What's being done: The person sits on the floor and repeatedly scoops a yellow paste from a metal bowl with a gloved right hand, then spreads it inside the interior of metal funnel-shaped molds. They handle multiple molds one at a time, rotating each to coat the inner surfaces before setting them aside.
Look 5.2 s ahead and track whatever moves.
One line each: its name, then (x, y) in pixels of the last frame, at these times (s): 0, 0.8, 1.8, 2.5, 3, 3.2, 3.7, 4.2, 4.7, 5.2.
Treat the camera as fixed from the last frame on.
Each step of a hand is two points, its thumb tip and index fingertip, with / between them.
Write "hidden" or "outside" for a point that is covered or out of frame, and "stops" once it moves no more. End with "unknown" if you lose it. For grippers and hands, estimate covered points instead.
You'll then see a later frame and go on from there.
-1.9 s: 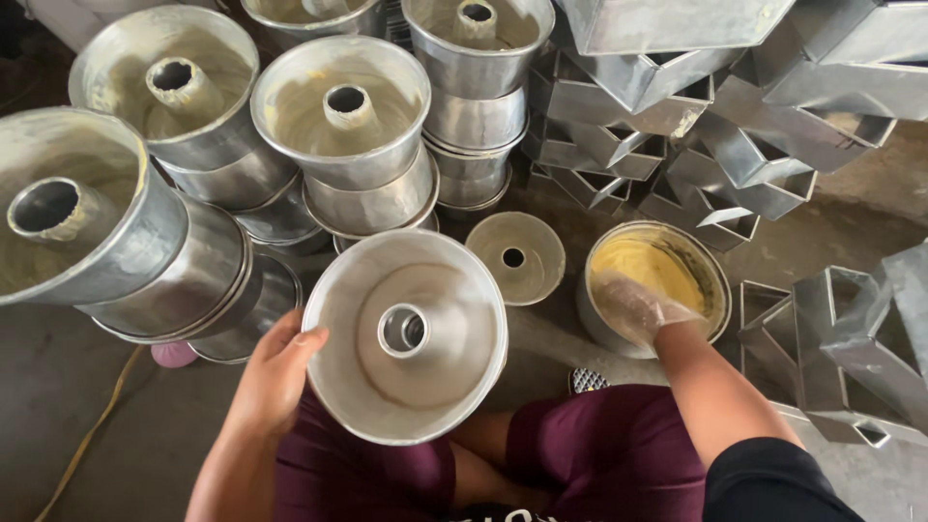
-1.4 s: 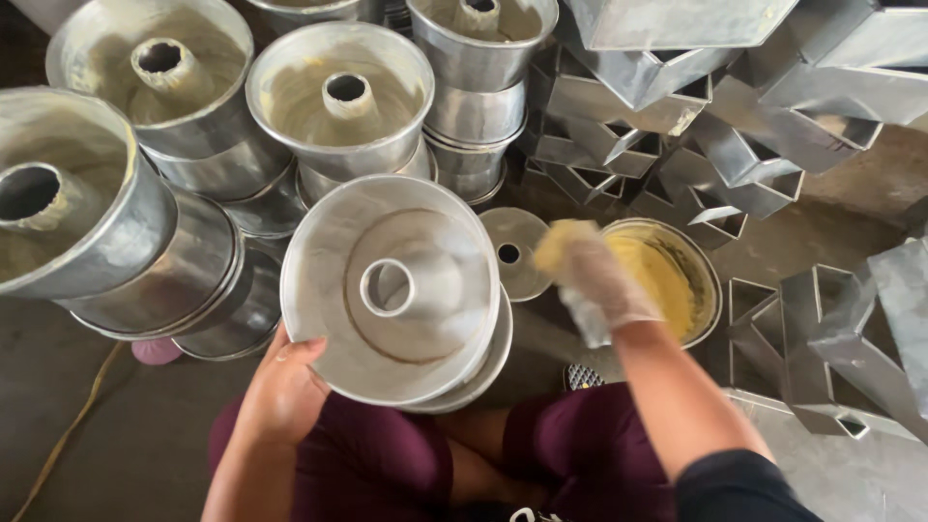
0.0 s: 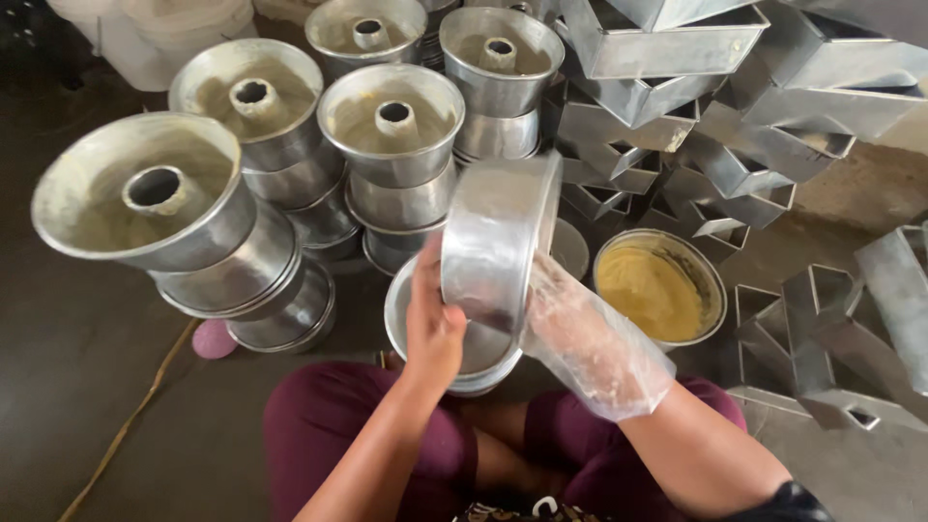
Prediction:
round aluminum tube cake mold: (500, 244) (492, 269) (507, 273) (489, 283) (502, 263) (471, 282) (471, 250) (466, 243) (457, 266) (445, 264)
yellow paste-soaked greasing cloth: hidden (472, 315) (494, 330) (489, 316) (484, 312) (481, 310) (476, 306) (465, 288) (484, 319) (478, 227)
left hand: (460, 312)/(432, 250) (416, 269)/(450, 263) (444, 241)/(460, 242) (420, 252)/(446, 267) (434, 319)/(456, 268) (451, 331)/(453, 290) (415, 236)/(439, 241) (404, 222)/(430, 225) (436, 324)/(435, 283) (360, 254)/(396, 239)
right hand: (501, 302)/(491, 259) (472, 339)/(456, 313) (492, 275)/(460, 261) (444, 347)/(428, 315) (462, 312)/(446, 287) (434, 349)/(416, 321) (446, 305)/(431, 279) (454, 275)/(445, 249) (433, 353)/(413, 326) (464, 279)/(452, 255)

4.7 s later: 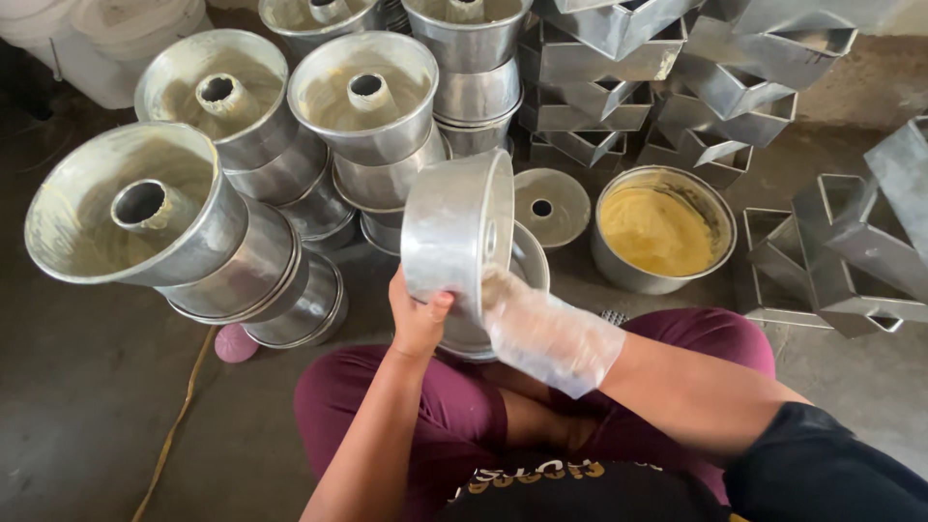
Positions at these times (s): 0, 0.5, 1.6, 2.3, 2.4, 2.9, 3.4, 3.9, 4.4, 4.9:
round aluminum tube cake mold: (458, 235) (447, 235) (471, 237) (477, 239) (479, 235) (501, 259) (489, 256) (486, 252) (472, 268) (481, 259)
yellow paste-soaked greasing cloth: (493, 283) (473, 192) hidden (489, 286) (485, 290) (474, 242) (483, 220) (451, 242) (489, 309) (431, 281)
left hand: (446, 295)/(440, 256) (360, 238)/(393, 217) (445, 300)/(434, 235) (411, 244)/(438, 233) (414, 237)/(441, 227) (407, 237)/(454, 227) (400, 245)/(440, 229) (394, 241)/(438, 228) (378, 256)/(427, 238) (384, 256)/(429, 243)
right hand: (448, 324)/(424, 300) (467, 247)/(452, 224) unknown

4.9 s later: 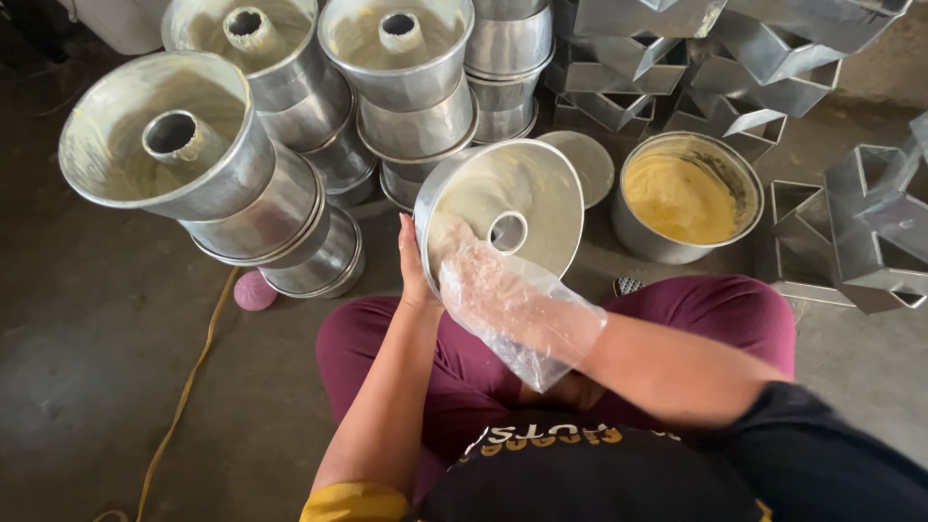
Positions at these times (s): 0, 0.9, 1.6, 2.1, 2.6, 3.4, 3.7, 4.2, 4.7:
round aluminum tube cake mold: (499, 222) (496, 227) (487, 182) (490, 201) (511, 209) (513, 215) (508, 222) stops
yellow paste-soaked greasing cloth: (451, 236) (439, 253) (431, 202) (534, 194) (451, 229) (524, 181) (477, 205) (480, 185) (553, 228)
left hand: (402, 214)/(447, 203) (399, 207)/(441, 197) (395, 219)/(440, 195) (395, 211)/(437, 187) (415, 221)/(451, 205) (426, 229)/(460, 201) (421, 229)/(455, 203) (419, 230)/(451, 201) (423, 234)/(456, 212)
right hand: (442, 289)/(421, 263) (454, 288)/(431, 270) (455, 242)/(440, 228) (519, 250)/(508, 236) (465, 282)/(448, 256) (525, 235)/(516, 199) (500, 259)/(485, 232) (498, 231)/(483, 199) (534, 281)/(522, 242)

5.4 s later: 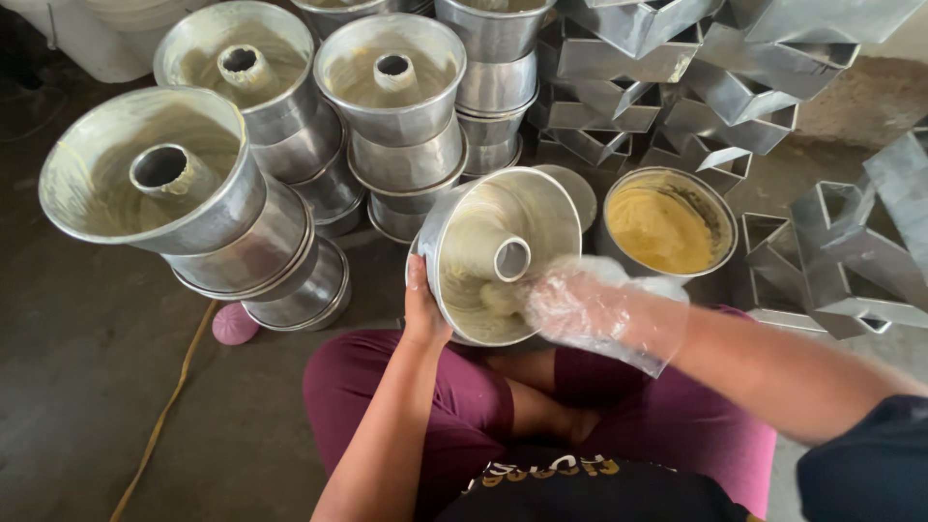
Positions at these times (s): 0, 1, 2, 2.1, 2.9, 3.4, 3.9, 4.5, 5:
round aluminum tube cake mold: (499, 257) (499, 254) (546, 175) (588, 141) (550, 185) (544, 192) (568, 175) stops
round aluminum tube cake mold: (482, 280) (482, 280) (482, 280) (482, 280) (482, 280) (482, 280) (482, 280) (496, 268) (497, 265)
yellow paste-soaked greasing cloth: (503, 297) (469, 248) (617, 166) (654, 141) (637, 192) (634, 192) (632, 214) (633, 226) (595, 200)
left hand: (412, 259)/(443, 238) (411, 251)/(440, 232) (509, 211)/(496, 190) (550, 183)/(522, 163) (552, 234)/(545, 207) (539, 242)/(536, 230) (527, 208)/(509, 181) (437, 238)/(424, 231) (438, 243)/(422, 234)
right hand: (544, 325)/(523, 297) (488, 296)/(478, 280) (665, 177)/(638, 142) (678, 158)/(659, 126) (647, 180)/(637, 163) (647, 177)/(634, 162) (638, 194)/(633, 183) (629, 223)/(624, 212) (603, 200)/(585, 182)

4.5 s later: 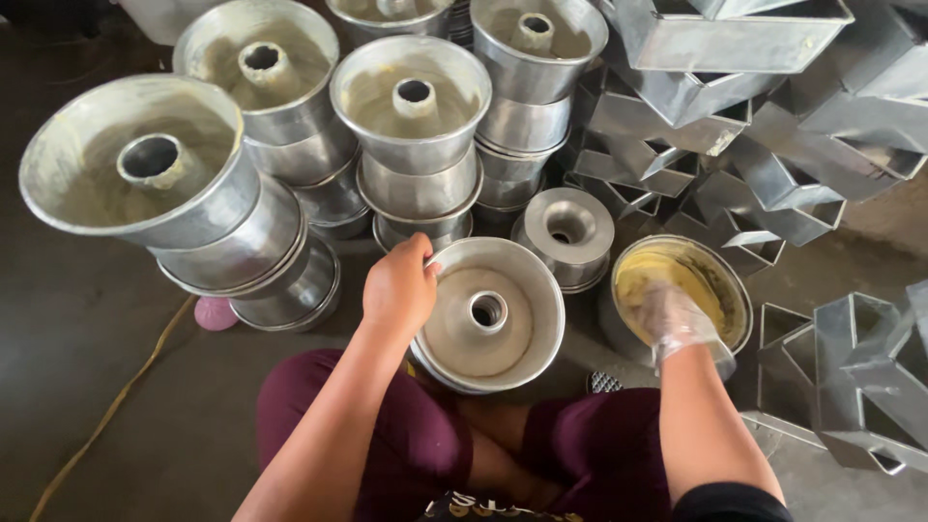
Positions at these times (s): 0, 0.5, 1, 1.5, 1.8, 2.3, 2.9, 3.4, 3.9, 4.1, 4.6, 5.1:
round aluminum tube cake mold: (486, 313) (488, 309) (480, 321) (480, 301) (504, 294) (491, 275) (495, 301) (486, 299) (484, 296) (487, 293) (488, 288) (485, 263)
yellow paste-soaked greasing cloth: (645, 287) (607, 259) (565, 268) (545, 262) (520, 255) (472, 289) (541, 287) (490, 321) (539, 259) (483, 337) (499, 323) (533, 283)
left hand: (437, 264)/(424, 254) (437, 268)/(423, 256) (418, 288)/(410, 284) (418, 261)/(414, 258) (445, 282)/(421, 252) (422, 293)/(433, 238) (439, 284)/(447, 253) (448, 300)/(435, 254) (443, 287)/(435, 248) (433, 277)/(434, 246) (455, 280)/(436, 244) (467, 322)/(478, 288)
right hand: (642, 283)/(639, 270) (615, 261)/(600, 237) (578, 281)/(559, 249) (576, 276)/(556, 240) (513, 286)/(517, 242) (464, 336)/(463, 288) (514, 331)/(513, 290) (471, 361)/(466, 319) (518, 303)/(519, 267) (480, 364)/(471, 322) (477, 339)/(470, 301) (487, 317)/(483, 282)

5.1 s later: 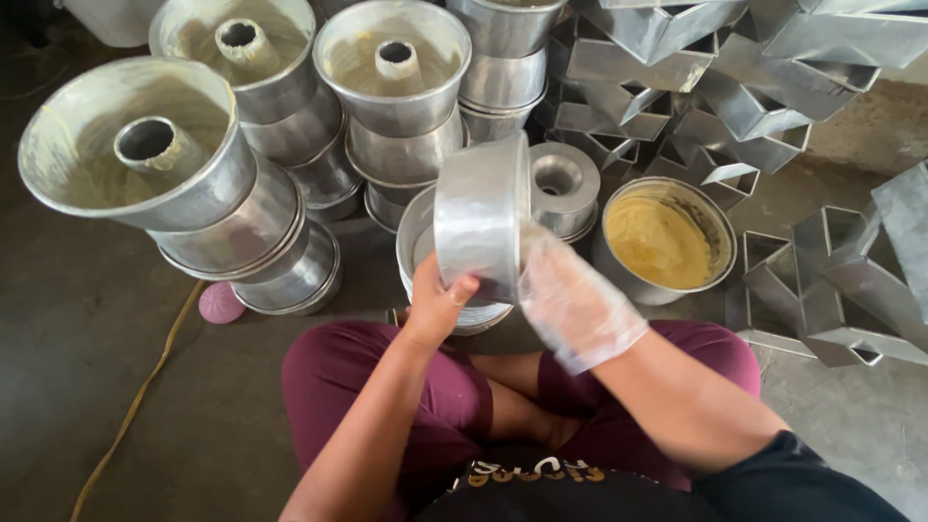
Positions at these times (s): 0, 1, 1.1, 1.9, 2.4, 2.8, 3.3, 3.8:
round aluminum tube cake mold: (483, 218) (465, 216) (465, 217) (473, 235) (477, 233) (476, 227) (475, 219) (525, 182)
yellow paste-soaked greasing cloth: (529, 235) (509, 206) (486, 259) (494, 178) (473, 280) (492, 174) (474, 272) (613, 159)
left hand: (471, 280)/(476, 250) (370, 218)/(404, 197) (371, 220)/(407, 198) (400, 244)/(433, 226) (391, 236)/(421, 216) (392, 216)/(421, 200) (392, 229)/(422, 211) (488, 228)/(494, 205)
right hand: (490, 272)/(481, 241) (494, 240)/(475, 223) (484, 278)/(464, 263) (466, 234)/(465, 191) (500, 301)/(487, 287) (488, 182)/(476, 180) (481, 301)/(478, 302) (691, 144)/(622, 143)

